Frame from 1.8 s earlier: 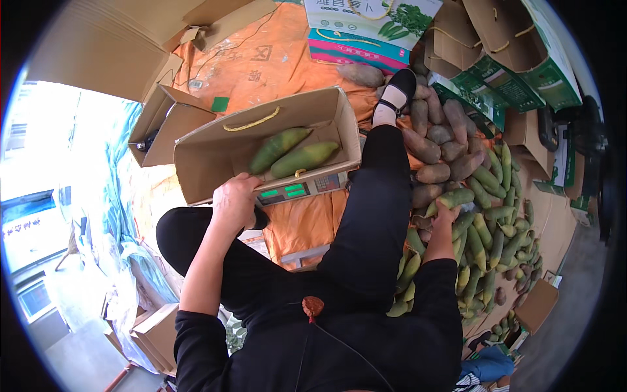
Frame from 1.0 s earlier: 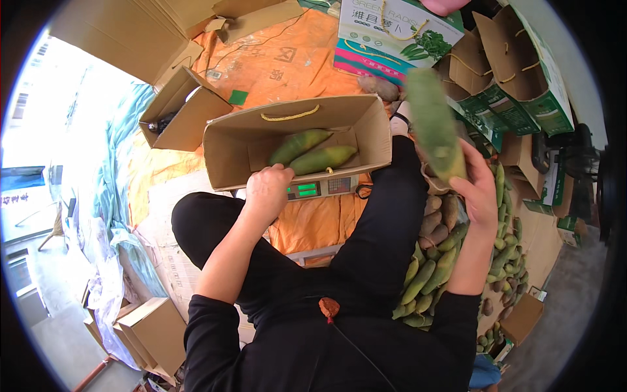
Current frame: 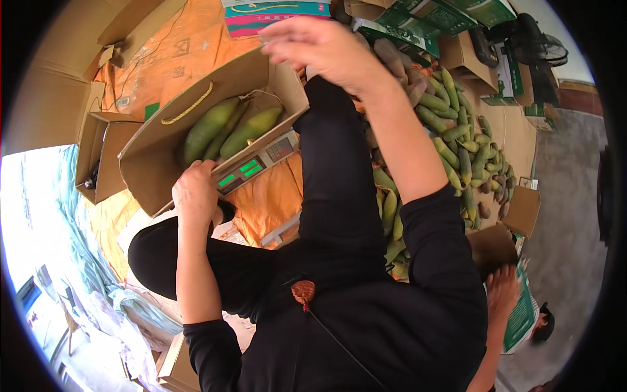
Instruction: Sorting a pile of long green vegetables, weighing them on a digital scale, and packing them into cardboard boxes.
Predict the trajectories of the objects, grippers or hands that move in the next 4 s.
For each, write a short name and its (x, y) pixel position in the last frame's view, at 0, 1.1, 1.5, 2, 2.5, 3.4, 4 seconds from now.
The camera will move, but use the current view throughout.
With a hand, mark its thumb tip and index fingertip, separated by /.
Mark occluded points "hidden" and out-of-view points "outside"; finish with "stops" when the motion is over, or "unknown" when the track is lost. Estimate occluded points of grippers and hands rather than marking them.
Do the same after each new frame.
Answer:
green radish with pale end: hidden hidden hidden hidden (400, 161) (241, 121) (273, 101)
right hand: (278, 48)/(265, 39) (349, 157)/(364, 148) (379, 181)/(387, 175) (359, 192)/(369, 183) (387, 168)/(402, 153) (283, 79)/(295, 60) (396, 175)/(401, 171)

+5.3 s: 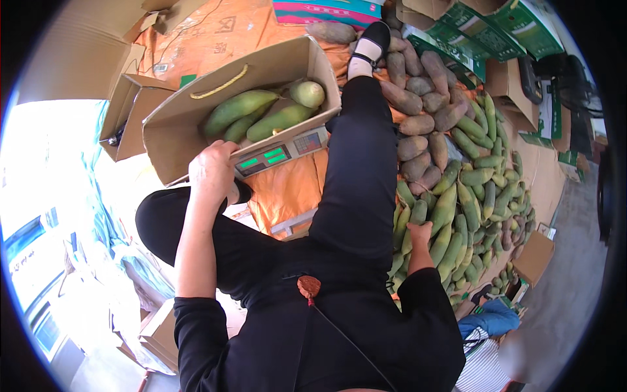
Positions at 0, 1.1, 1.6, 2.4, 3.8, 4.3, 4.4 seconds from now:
long green radish: (418, 214) (177, 112) (277, 123) stops
thick green radish: hidden hidden hidden hidden (327, 48) (254, 116) (254, 116)
right hand: (408, 224)/(425, 224) (203, 126)/(197, 97) (405, 119)/(409, 109) (400, 209)/(406, 202) (430, 44)/(407, 40) (400, 72)/(394, 61) (432, 92)/(427, 83)

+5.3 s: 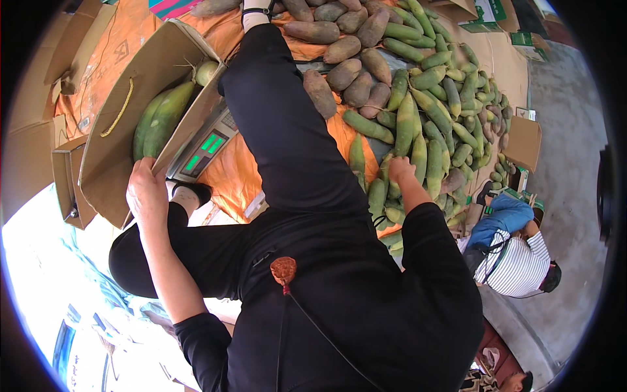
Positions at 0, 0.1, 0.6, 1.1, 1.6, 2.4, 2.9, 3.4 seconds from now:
tapered green radish with thin root: (391, 172) (391, 173) (383, 161) (382, 120) (331, 23) (128, 119) (126, 130) (126, 130)
left hand: (160, 169)/(154, 163) (161, 170)/(154, 163) (158, 173)/(153, 164) (178, 200)/(151, 171) (150, 209)/(122, 188) (155, 195)/(133, 178) (153, 191)/(131, 177) (143, 192)/(124, 182)
right hand: (393, 168)/(393, 163) (391, 171)/(392, 166) (383, 141)/(382, 146) (420, 96)/(413, 110) (450, 11)/(435, 27) (142, 39)/(139, 65) (194, 4)/(189, 2) (213, 10)/(214, 8)

